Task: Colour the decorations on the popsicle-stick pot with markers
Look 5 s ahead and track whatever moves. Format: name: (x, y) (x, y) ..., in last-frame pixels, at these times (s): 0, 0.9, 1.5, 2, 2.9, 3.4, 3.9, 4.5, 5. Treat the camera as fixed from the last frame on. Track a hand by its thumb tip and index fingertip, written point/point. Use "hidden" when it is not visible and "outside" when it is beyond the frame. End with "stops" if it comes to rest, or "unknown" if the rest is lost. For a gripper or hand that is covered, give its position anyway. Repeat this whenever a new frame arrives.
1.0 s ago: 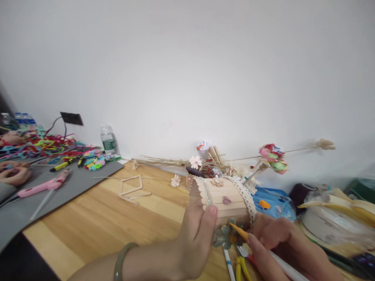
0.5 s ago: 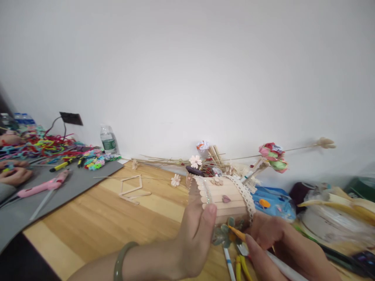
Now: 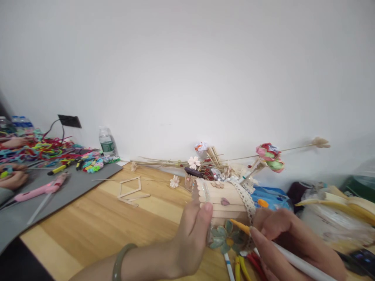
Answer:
decorated popsicle-stick pot: (224, 209) (224, 209) (224, 209) (224, 209) (225, 208) (222, 204) (220, 202) (218, 201) (222, 209)
white marker with orange tip: (281, 251) (290, 257) (291, 259) (290, 258) (293, 257) (290, 258) (287, 260) (280, 262) (309, 224)
left hand: (210, 200)/(231, 204) (210, 200)/(230, 202) (211, 198)/(233, 205) (211, 199)/(233, 202) (215, 202)/(237, 206) (218, 211)/(241, 211) (219, 217)/(238, 209) (223, 222)/(234, 213) (204, 182)/(220, 201)
right hand: (251, 227)/(270, 247) (251, 224)/(269, 248) (252, 227)/(274, 254) (253, 224)/(275, 252) (253, 226)/(271, 250) (246, 225)/(266, 247) (247, 232)/(262, 255) (244, 235)/(258, 257) (259, 210)/(268, 201)

